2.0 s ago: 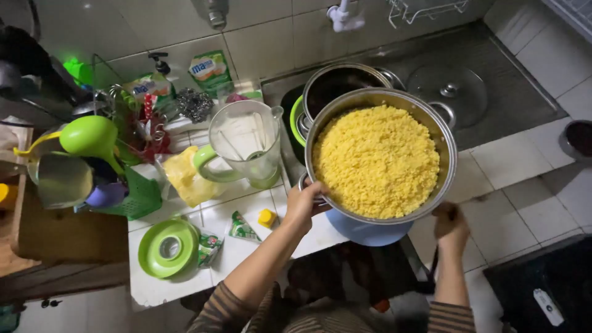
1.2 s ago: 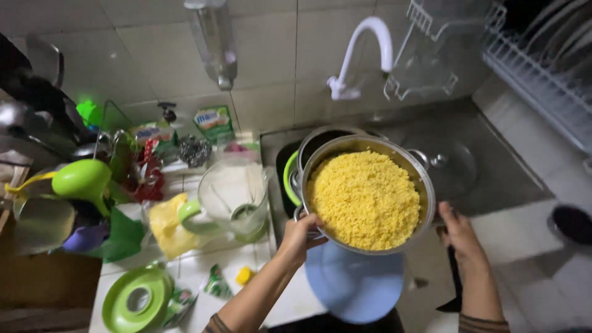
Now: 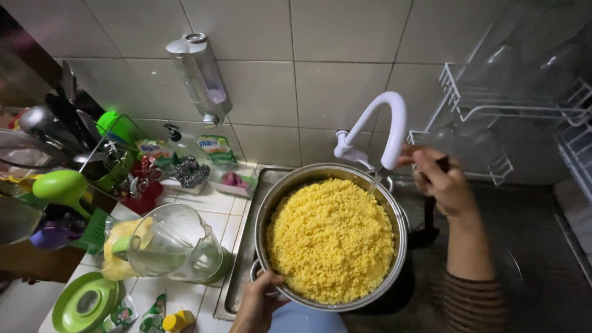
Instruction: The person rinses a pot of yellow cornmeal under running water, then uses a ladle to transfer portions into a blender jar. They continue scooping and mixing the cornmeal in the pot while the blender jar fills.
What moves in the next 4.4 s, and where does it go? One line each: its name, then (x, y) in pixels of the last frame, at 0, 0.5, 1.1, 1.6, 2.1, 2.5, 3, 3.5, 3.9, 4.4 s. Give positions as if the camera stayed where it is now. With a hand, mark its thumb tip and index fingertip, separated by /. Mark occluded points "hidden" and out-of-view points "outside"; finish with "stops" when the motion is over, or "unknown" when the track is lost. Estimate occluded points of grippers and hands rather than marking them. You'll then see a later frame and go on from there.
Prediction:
steel steamer pot of yellow cornmeal: (330, 237) (327, 236) (306, 256) (302, 259) (333, 243) (369, 244) (379, 232) (330, 234) (323, 237) (305, 268)
black ladle: (429, 205) (369, 160) (407, 232) (456, 266) (504, 298) (500, 326) (496, 328) (438, 296) (433, 302) outside
white swivel faucet: (379, 120) (328, 120) stops
left hand: (280, 280)/(282, 270) (280, 270)/(273, 270) (261, 290)/(256, 292) (253, 296)/(246, 294) (277, 278)/(266, 278) (308, 267)/(312, 261) (314, 233)/(316, 228) (268, 243)/(272, 242) (260, 247)/(264, 245) (252, 272)/(255, 275)
right hand: (418, 154)/(400, 147) (335, 160)/(355, 144) (347, 215)/(314, 190) (337, 209)/(322, 196) (388, 208)/(412, 199) (443, 234)/(460, 219) (452, 243)/(474, 225) (396, 236)/(408, 214) (391, 240)/(406, 219) (420, 282)/(435, 262)

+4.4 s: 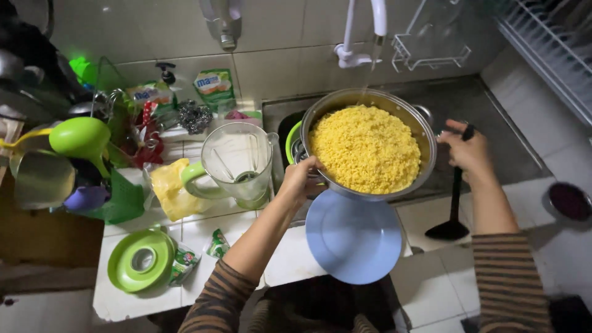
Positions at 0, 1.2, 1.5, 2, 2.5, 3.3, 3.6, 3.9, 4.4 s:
steel steamer pot of yellow cornmeal: (368, 144) (335, 101) (334, 111) (392, 138) (437, 141) (428, 157) (421, 176) (425, 186) (421, 213)
black ladle: (457, 190) (444, 270) (511, 197) (509, 203) (520, 268) (492, 289) (492, 293) (483, 298) (455, 304)
blue plate: (353, 234) (382, 222) (465, 172) (483, 179) (522, 191) (475, 222) (468, 231) (454, 243) (420, 270)
left hand: (320, 166)/(321, 169) (307, 133)/(309, 136) (303, 142)/(305, 145) (350, 161)/(349, 162) (386, 159)/(385, 161) (382, 176)/(383, 177) (378, 190)/(378, 194) (380, 201)/(380, 202) (377, 226)/(376, 227)
right hand: (441, 138)/(445, 123) (426, 232)/(428, 230) (501, 189)/(505, 188) (508, 197)/(518, 201) (547, 216)/(552, 219) (514, 235)/(514, 237) (508, 240)/(503, 248) (494, 248)/(492, 249) (456, 259)/(462, 265)

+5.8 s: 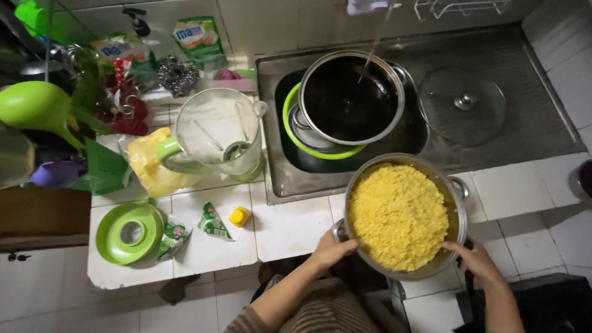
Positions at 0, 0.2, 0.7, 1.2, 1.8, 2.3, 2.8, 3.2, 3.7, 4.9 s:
steel steamer pot of yellow cornmeal: (405, 216) (370, 221) (318, 218) (317, 206) stops
black ladle: (469, 285) (458, 286) (470, 261) (438, 147) (338, 192) (327, 180) (320, 171) (322, 175) (319, 171) (314, 167)
steel pot with dark interior: (352, 98) (352, 98) (352, 98) (352, 98) (352, 98) (350, 102) (351, 110) (410, 92) (503, 115) (459, 70)
left hand: (364, 243)/(353, 223) (325, 245)/(323, 232) (273, 233)/(271, 226) (305, 228)/(301, 211) (344, 191)/(341, 202) (334, 186)/(332, 196) (330, 182)/(331, 192) (331, 189)/(330, 196) (324, 177)/(324, 187) (319, 171)/(316, 181)
right hand: (442, 242)/(447, 236) (408, 252)/(412, 236) (367, 240)/(374, 230) (544, 165)/(495, 160) (413, 127)/(428, 120) (378, 129)/(387, 130) (380, 139)/(378, 142) (429, 134)/(428, 137) (496, 159)/(494, 160) (466, 113)/(484, 108)

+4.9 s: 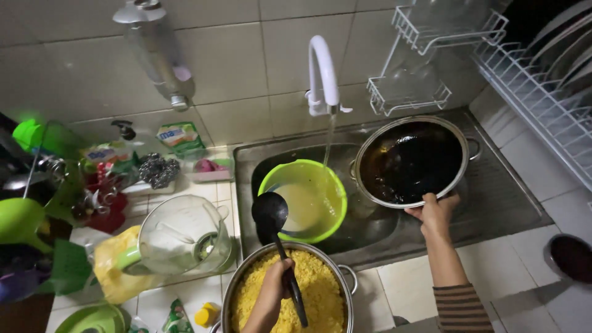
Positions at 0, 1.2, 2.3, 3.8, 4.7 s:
black ladle: (284, 259) (289, 264) (326, 252) (277, 272) (286, 283)
steel pot with dark interior: (412, 162) (353, 163) (311, 191) stops
glass pot lid: (430, 185) (430, 185) (430, 185) (450, 193) (481, 258)
left hand: (289, 262)/(286, 274) (294, 267)/(291, 277) (315, 276)/(318, 263) (293, 293)/(295, 298) (301, 297)/(306, 303)
right hand: (428, 196)/(444, 190) (377, 209)/(402, 189) (335, 290)/(337, 255) (437, 195)/(444, 187) (401, 229)/(404, 219)

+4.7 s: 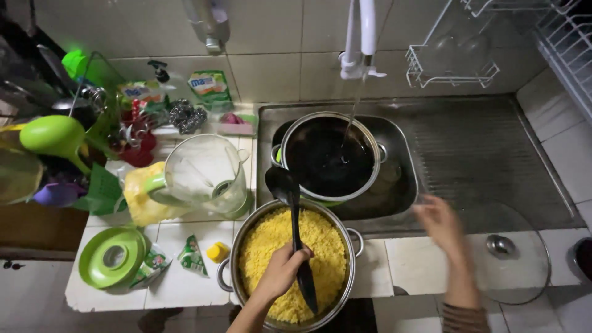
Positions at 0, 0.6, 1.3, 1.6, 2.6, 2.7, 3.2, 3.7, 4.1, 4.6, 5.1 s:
black ladle: (296, 236) (285, 242) (349, 240) (362, 280) (346, 307) (347, 301) (345, 300) (344, 310) (347, 303) (353, 302) (264, 207)
left hand: (309, 250)/(312, 257) (302, 257)/(293, 268) (301, 253)/(310, 233) (270, 265)/(268, 239) (304, 262)/(320, 243) (288, 267)/(312, 239) (284, 258)/(298, 239) (280, 261)/(306, 234) (276, 266)/(282, 240) (279, 260)/(287, 234) (283, 269)/(291, 247)
right hand: (417, 207)/(423, 198) (371, 186)/(384, 175) (351, 282)/(358, 249) (358, 325)/(370, 290) (336, 330)/(349, 294) outside/(361, 299) (352, 313)/(348, 306) (347, 325)/(345, 322) (372, 329)/(367, 323) (383, 328)/(378, 317) (275, 226)/(272, 211)

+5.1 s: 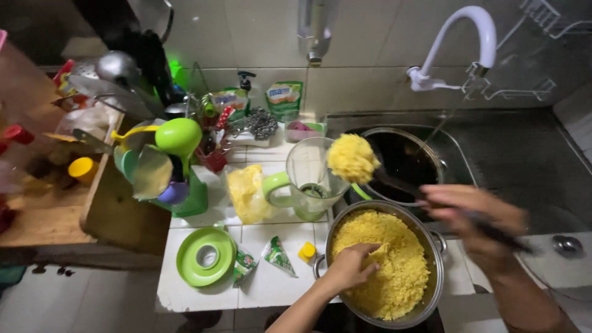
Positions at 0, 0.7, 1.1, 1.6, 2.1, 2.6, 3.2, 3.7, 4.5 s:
black ladle: (426, 196) (467, 238) (427, 277) (439, 291) (451, 297) (506, 283) (343, 204) (469, 260) (417, 263)
left hand: (377, 266)/(379, 245) (365, 272)/(367, 234) (379, 283)/(370, 221) (382, 260)/(393, 249) (379, 246)/(387, 237) (371, 257)/(376, 241) (364, 262)/(363, 245) (360, 255)/(361, 238) (375, 281)/(368, 256)
right hand: (444, 212)/(434, 200) (469, 258)/(473, 252) (419, 317)/(408, 307) (430, 303)/(429, 299) (465, 315)/(459, 306) (533, 295)/(517, 283) (353, 237)/(351, 239) (510, 267)/(503, 260) (464, 138)/(467, 133)

